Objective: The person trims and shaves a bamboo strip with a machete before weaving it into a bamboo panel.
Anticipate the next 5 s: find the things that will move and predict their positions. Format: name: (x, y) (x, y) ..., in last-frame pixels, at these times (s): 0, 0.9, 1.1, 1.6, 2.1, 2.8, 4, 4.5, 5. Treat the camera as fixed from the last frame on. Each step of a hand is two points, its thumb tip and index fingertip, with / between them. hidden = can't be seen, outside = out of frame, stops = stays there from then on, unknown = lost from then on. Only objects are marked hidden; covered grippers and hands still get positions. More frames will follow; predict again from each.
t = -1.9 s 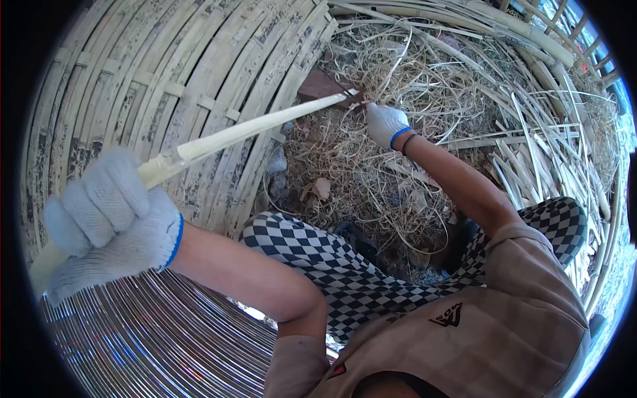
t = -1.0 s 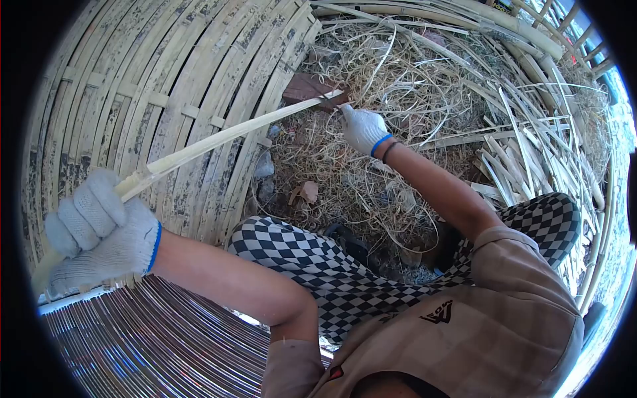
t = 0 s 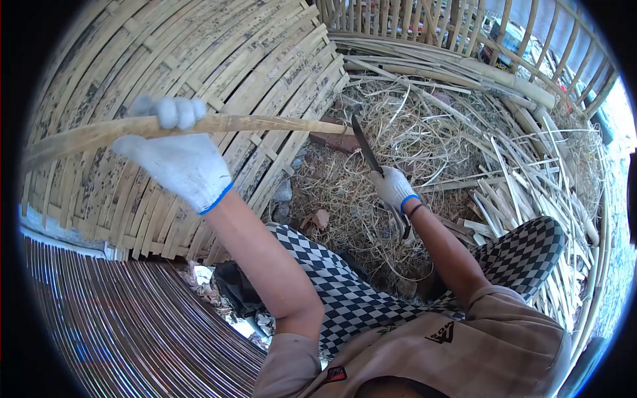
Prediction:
long bamboo strip: (209, 123) (124, 146) (121, 150) (116, 158) (120, 159) (140, 170) (203, 160) (204, 157) (212, 150)
machete with dark blade: (376, 165) (289, 134) (295, 118) (272, 138) (258, 132) (224, 143) (261, 139) (325, 133) (323, 121)
left hand: (104, 152)/(156, 124) (118, 176)/(186, 147) (117, 176)/(183, 147) (115, 181)/(180, 155) (115, 182)/(176, 159) (113, 207)/(159, 178) (107, 210)/(153, 181) (103, 205)/(151, 181) (102, 178)/(147, 175)
right hand: (373, 172)/(374, 175) (310, 164)/(317, 151) (307, 163)/(314, 147) (300, 170)/(306, 158) (282, 173)/(291, 161) (250, 179)/(257, 168) (281, 172)/(287, 164) (330, 154)/(333, 148) (336, 143)/(337, 137)

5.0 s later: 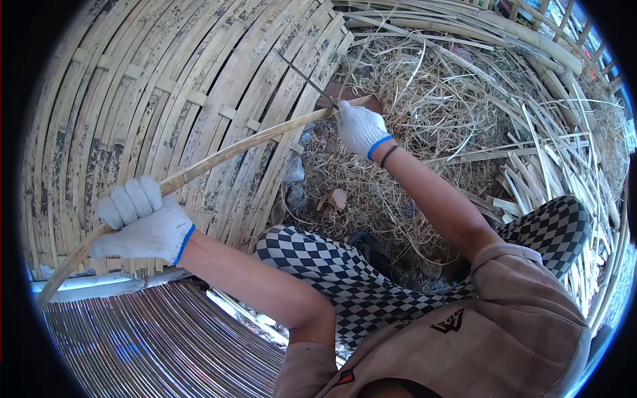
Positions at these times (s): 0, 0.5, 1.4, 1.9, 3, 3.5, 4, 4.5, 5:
long bamboo strip: (187, 174) (188, 177) (182, 200) (188, 187) (137, 198) (73, 238) (62, 248) (69, 243) (110, 227)
machete with dark blade: (324, 96) (367, 106) (387, 145) (376, 119) (391, 154) (335, 149) (282, 158) (269, 145) (246, 149)
left hand: (85, 250)/(125, 230) (86, 244)/(125, 228) (85, 267)/(129, 239) (84, 269)/(130, 240) (76, 258)/(101, 189) (75, 264)/(115, 208) (74, 282)/(122, 212) (72, 269)/(116, 207) (83, 259)/(122, 231)
right hand: (343, 120)/(344, 113) (364, 119)/(367, 116) (389, 158)/(394, 152) (382, 138)/(384, 132) (392, 169)/(398, 180) (357, 194)/(351, 193) (315, 208)/(326, 183) (302, 201)/(314, 182) (266, 182)/(278, 164)

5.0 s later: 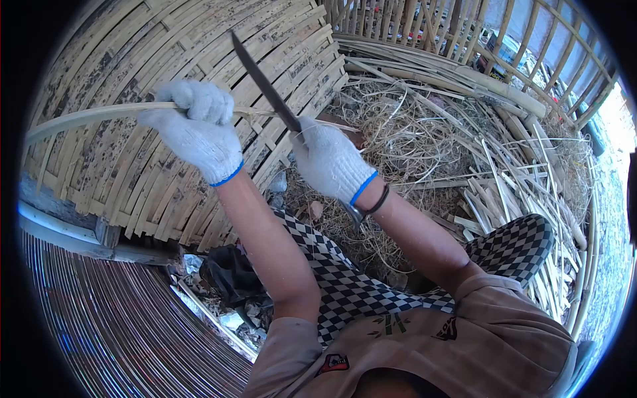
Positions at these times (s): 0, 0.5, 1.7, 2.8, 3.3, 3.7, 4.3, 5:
long bamboo strip: (179, 105) (210, 124) (216, 119) (224, 116) (221, 116) (220, 129) (381, 79) (434, 101)
machete with dark blade: (286, 113) (282, 124) (329, 123) (360, 136) (362, 144) (375, 151) (390, 167) (390, 167)
left hand: (127, 120)/(185, 116) (122, 146)/(167, 136) (117, 142)/(164, 133) (118, 124)/(166, 128) (118, 134)/(165, 128) (108, 167)/(143, 146) (225, 116)/(237, 117) (289, 113)/(295, 115)
right hand: (295, 139)/(302, 133) (295, 146)/(300, 143) (337, 139)/(342, 139) (358, 140)/(360, 145) (363, 152)/(365, 155) (372, 160)/(377, 162) (465, 85)/(442, 82) (466, 100)/(455, 97)

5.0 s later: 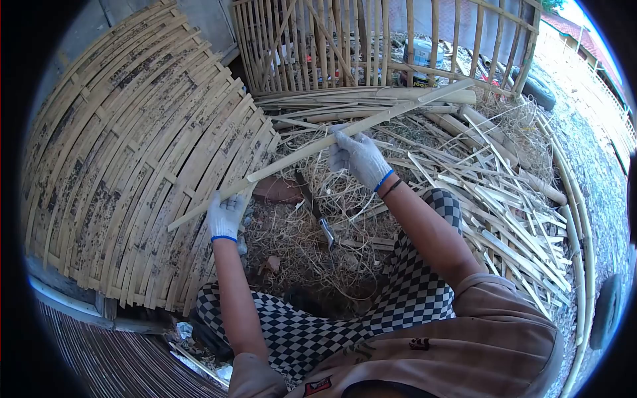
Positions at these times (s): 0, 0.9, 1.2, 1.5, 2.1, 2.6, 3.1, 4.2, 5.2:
long bamboo strip: (320, 144) (315, 151) (312, 150) (297, 156) (235, 207) (218, 226) (224, 230) (244, 179) (329, 132)
left hand: (215, 191)/(221, 191) (215, 188)/(219, 186) (202, 189)/(211, 188) (176, 208)/(192, 199) (119, 241)/(140, 234) (108, 253)/(128, 251) (109, 256)/(127, 255) (146, 229)/(161, 218) (345, 167)/(324, 161)
right hand: (339, 134)/(332, 135) (342, 135)/(335, 144) (344, 135)/(337, 144) (341, 137)/(340, 150) (318, 181)/(316, 163) (299, 210)/(299, 205) (297, 208)/(294, 205) (299, 178)/(295, 192) (335, 128)/(328, 133)

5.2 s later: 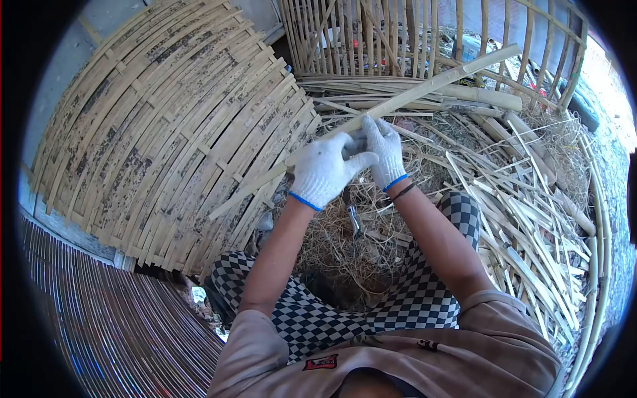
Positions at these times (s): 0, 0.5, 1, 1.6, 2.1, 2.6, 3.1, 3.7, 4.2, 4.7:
long bamboo strip: (360, 121) (371, 114) (357, 94) (351, 99) (359, 105) (337, 102) (200, 122) (166, 140) (168, 162) (149, 168)
machete with dark blade: (348, 199) (348, 199) (348, 199) (348, 199) (348, 199) (348, 199) (348, 199) (348, 199) (348, 199) (341, 186)
left hand: (370, 159)/(351, 150) (333, 221)/(328, 212) (359, 121)/(358, 105) (390, 148)/(377, 141) (300, 131)/(299, 123) (358, 107)/(358, 116) (130, 66)/(191, 56) (127, 153)/(167, 125) (155, 175)/(184, 154) (143, 180)/(169, 157)
right hand: (367, 118)/(360, 121) (365, 121)/(358, 128) (344, 134)/(342, 134) (344, 138)/(338, 130) (349, 136)/(349, 135) (339, 146)/(333, 144) (311, 183)/(314, 180) (343, 214)/(351, 205) (342, 246)/(350, 236) (344, 217)/(351, 214)

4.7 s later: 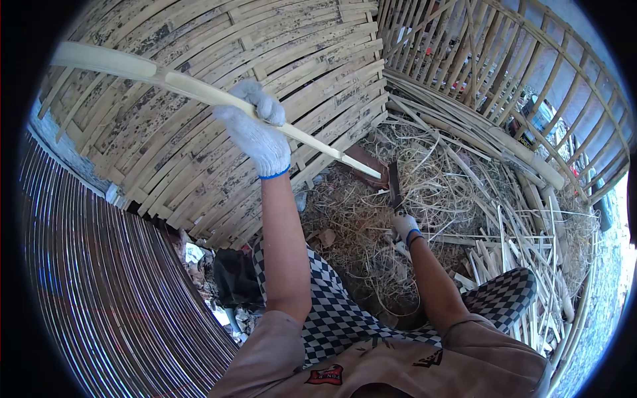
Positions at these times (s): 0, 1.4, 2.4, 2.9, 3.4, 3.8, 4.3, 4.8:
long bamboo strip: (221, 99) (265, 87) (268, 108) (270, 108) (271, 110) (265, 113) (273, 110) (306, 111)
machete with dark blade: (396, 197) (354, 168) (344, 150) (318, 140) (340, 147) (343, 148) (361, 158) (361, 154)
left hand: (206, 115)/(256, 96) (221, 96)/(287, 112) (232, 74)/(262, 112) (240, 72)/(273, 111) (242, 76)/(274, 109) (237, 71)/(272, 106) (245, 80)/(284, 116) (244, 79)/(287, 115)
right hand: (386, 228)/(393, 227) (361, 202)/(366, 198) (347, 183)/(354, 181) (339, 186)/(344, 178) (350, 179)/(356, 176) (349, 186)/(354, 180) (363, 191)/(368, 187) (361, 181)/(367, 179)

